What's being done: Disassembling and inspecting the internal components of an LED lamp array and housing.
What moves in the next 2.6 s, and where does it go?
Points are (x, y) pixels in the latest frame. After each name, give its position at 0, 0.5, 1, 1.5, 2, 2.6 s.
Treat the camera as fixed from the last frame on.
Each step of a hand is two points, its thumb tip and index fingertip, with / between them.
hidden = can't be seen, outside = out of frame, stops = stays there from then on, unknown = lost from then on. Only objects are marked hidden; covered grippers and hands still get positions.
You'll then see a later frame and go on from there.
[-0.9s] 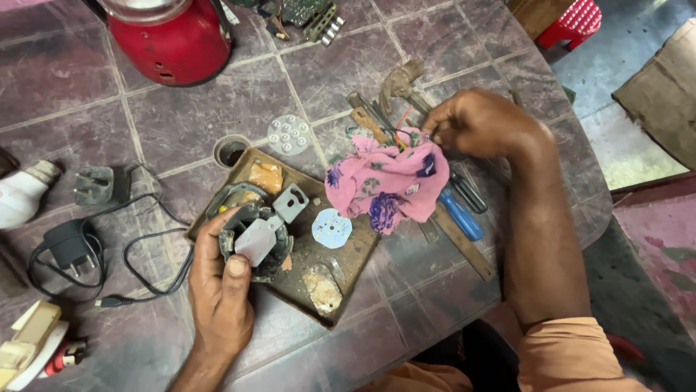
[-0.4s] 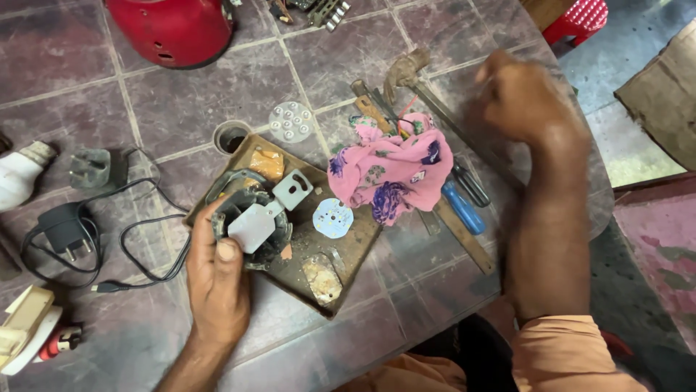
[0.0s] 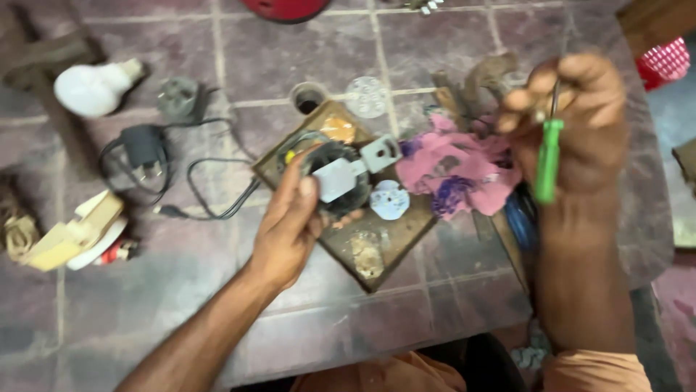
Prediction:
round black lamp housing with metal bracket: (336, 179) (341, 185) (326, 195) (332, 199) (319, 204) (287, 202)
green-handled screwdriver: (550, 136) (463, 166) (426, 169) (416, 190) (410, 183) (370, 206)
left hand: (306, 182)/(326, 147) (315, 187)/(342, 157) (297, 195)/(325, 161) (319, 227)/(328, 173) (329, 216)/(316, 174) (296, 195)/(284, 170)
right hand: (546, 102)/(562, 63) (426, 170)/(418, 161) (391, 174)/(412, 158) (378, 188)/(394, 176) (383, 206)/(389, 189) (382, 206)/(353, 193)

